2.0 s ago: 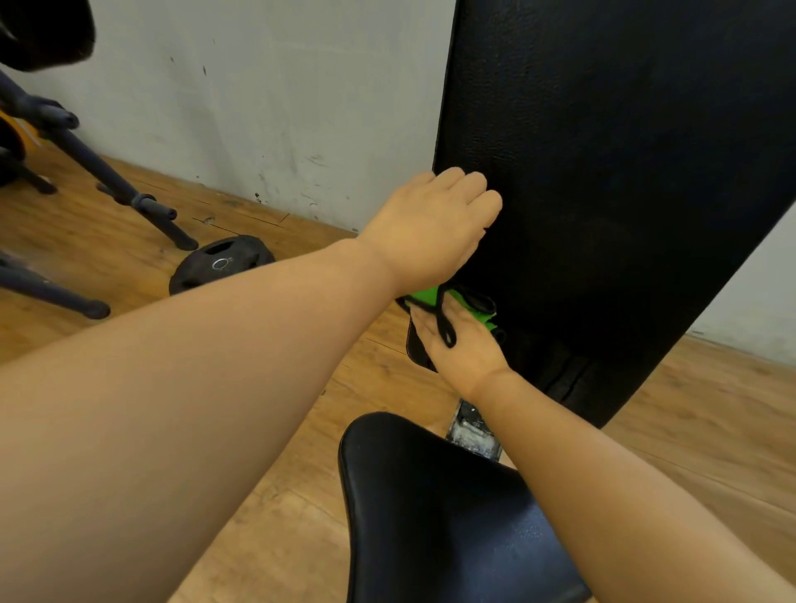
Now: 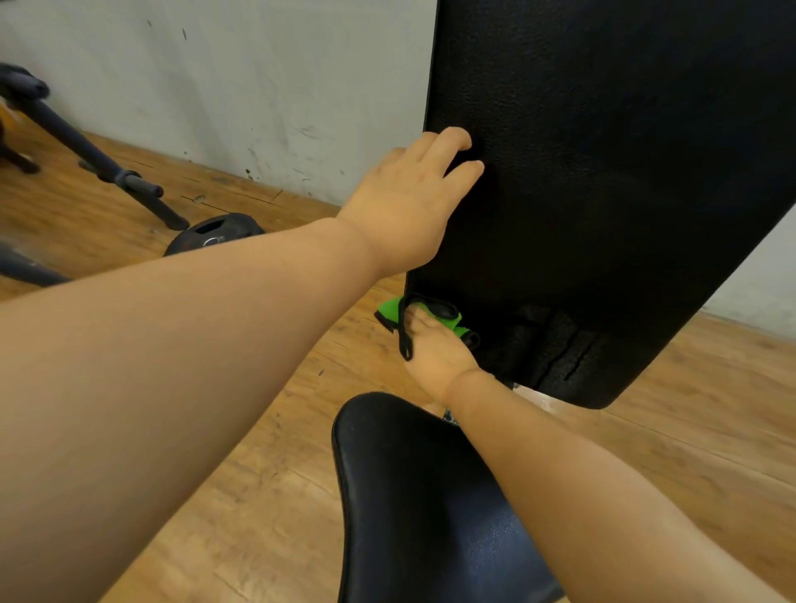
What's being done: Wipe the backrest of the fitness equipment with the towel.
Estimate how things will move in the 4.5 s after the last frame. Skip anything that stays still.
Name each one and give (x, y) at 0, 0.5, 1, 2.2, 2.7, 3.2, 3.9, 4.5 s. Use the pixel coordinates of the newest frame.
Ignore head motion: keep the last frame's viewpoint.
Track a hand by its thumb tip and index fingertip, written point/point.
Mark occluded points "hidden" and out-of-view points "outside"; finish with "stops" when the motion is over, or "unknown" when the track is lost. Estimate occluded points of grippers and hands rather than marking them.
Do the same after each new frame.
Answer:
green towel with black trim: (420, 318) (431, 323) (433, 293) (491, 306) (482, 339) (602, 267) (565, 347) (665, 288)
left hand: (431, 198)/(469, 149) (447, 197)/(487, 140) (437, 201)/(475, 147) (437, 212)/(479, 149) (447, 208)/(490, 139) (428, 228)/(471, 162) (418, 246)/(451, 185) (423, 233)/(454, 178)
right hand: (408, 336)/(395, 302) (417, 348)/(402, 312) (419, 339)/(417, 313) (480, 331)/(463, 309) (493, 406)/(480, 375) (588, 309)/(565, 262) (559, 351)/(538, 322) (641, 309)/(619, 272)

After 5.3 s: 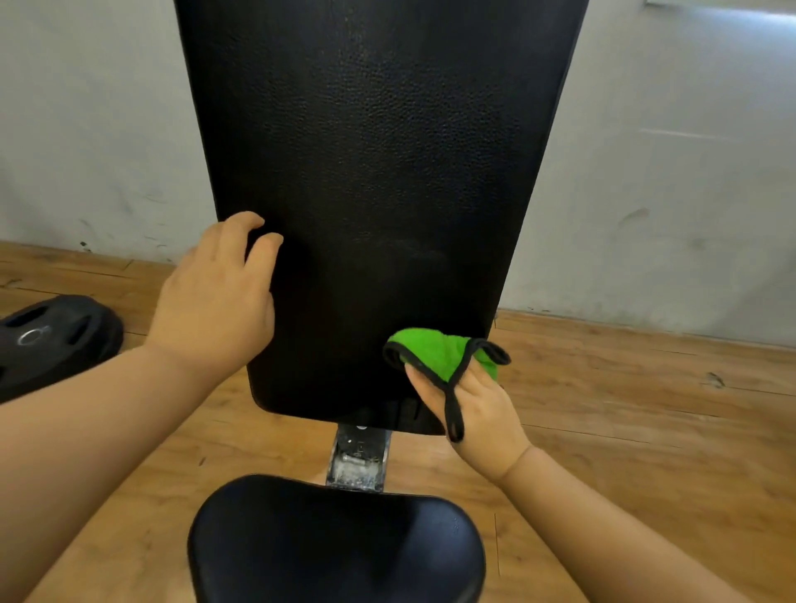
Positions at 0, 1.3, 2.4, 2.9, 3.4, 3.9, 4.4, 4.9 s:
green towel with black trim: (445, 356) (353, 415) (426, 419) (454, 359) (475, 231) outside outside outside
left hand: (251, 292)/(261, 239) (297, 332)/(333, 288) (301, 339)/(334, 293) (303, 337)/(339, 288) (309, 283)/(351, 220) (282, 246)/(322, 157) (302, 200)/(337, 107) (281, 127)/(312, 22)
right hand: (433, 378)/(410, 352) (352, 446)/(324, 425) (449, 475)/(423, 457) (463, 393)/(447, 385) (470, 275)/(434, 246) outside (474, 28)/outside (412, 12)/outside

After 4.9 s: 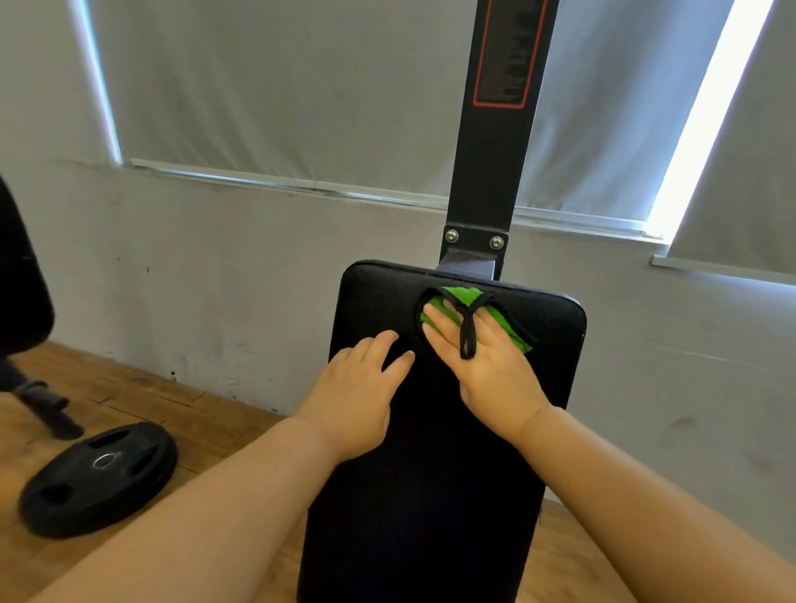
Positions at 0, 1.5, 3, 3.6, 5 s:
green towel with black trim: (473, 316) (414, 297) (409, 386) (399, 373) (378, 426)
left hand: (378, 412)/(405, 353) (417, 307)/(408, 288) (394, 424)/(406, 389) (379, 393)/(386, 372) (357, 408)/(371, 383)
right hand: (465, 356)/(433, 320) (404, 370)/(385, 348) (513, 332)/(496, 303) (476, 405)/(480, 351) (474, 414)/(477, 361)

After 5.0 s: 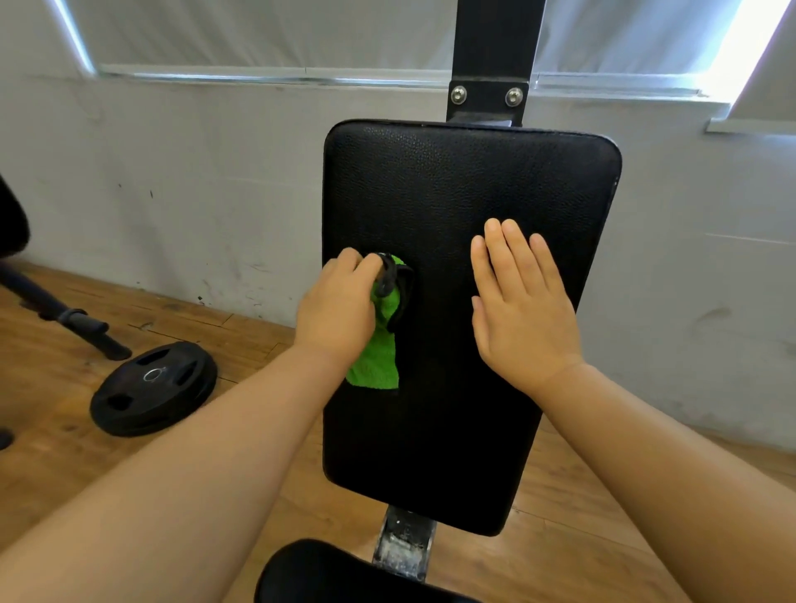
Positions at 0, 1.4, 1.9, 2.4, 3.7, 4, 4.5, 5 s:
green towel with black trim: (381, 311) (352, 343) (385, 372) (442, 378) (470, 346) (454, 377) (487, 312) (472, 376)
left hand: (356, 294)/(370, 268) (335, 340)/(338, 307) (377, 369)/(374, 341) (430, 372)/(445, 356) (454, 389)/(473, 348) (429, 405)/(447, 374) (460, 329)/(463, 322) (438, 418)/(463, 376)
right hand: (483, 290)/(487, 232) (483, 290)/(485, 230) (484, 291)/(486, 231) (484, 291)/(486, 231) (487, 378)/(477, 369) (481, 394)/(465, 389) (519, 337)/(501, 333) (499, 400)/(486, 391)

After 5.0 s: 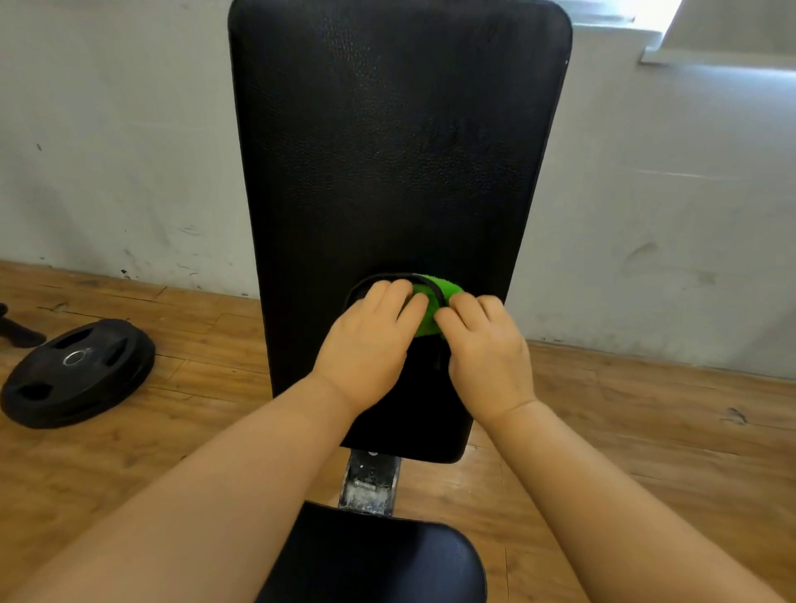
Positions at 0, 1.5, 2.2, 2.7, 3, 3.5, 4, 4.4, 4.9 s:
green towel with black trim: (425, 302) (519, 57) (451, 164) (349, 1) (345, 0) (309, 196) (249, 96) (264, 244) (273, 308)
left hand: (393, 350)/(416, 303) (458, 93)/(480, 63) (405, 210)/(432, 177) (297, 30)/(328, 9) (295, 28)/outside (269, 253)/(298, 202) (236, 147)/(254, 102) (250, 265)/(264, 224) (260, 330)/(273, 298)
right hand: (454, 322)/(440, 316) (538, 143)/(534, 103) (487, 225)/(484, 194) (408, 47)/(399, 24) (380, 11)/outside (347, 235)/(336, 218) (281, 121)/(284, 140) (292, 243)/(288, 243) (296, 307)/(291, 306)

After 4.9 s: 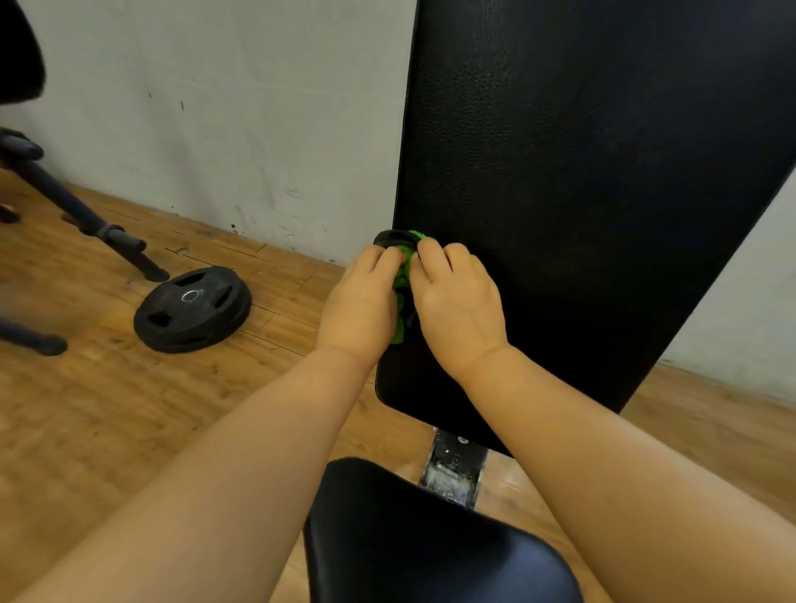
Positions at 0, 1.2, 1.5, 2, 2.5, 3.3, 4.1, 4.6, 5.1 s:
green towel with black trim: (403, 267) (474, 306) (555, 205) (563, 303) (586, 286) (562, 383) (537, 419) (514, 440) (438, 428)
left hand: (385, 290)/(402, 258) (443, 325)/(464, 304) (503, 233)/(536, 200) (530, 328)/(550, 299) (556, 314)/(575, 278) (517, 407)/(555, 377) (491, 444)/(526, 423) (476, 454)/(501, 441) (397, 437)/(422, 424)
right hand: (432, 269)/(421, 268) (507, 335)/(492, 313) (596, 236)/(584, 206) (602, 330)/(581, 303) (624, 312)/(616, 288) (592, 435)/(582, 395) (571, 458)/(549, 428) (540, 474)/(527, 446) (451, 463)/(450, 432)

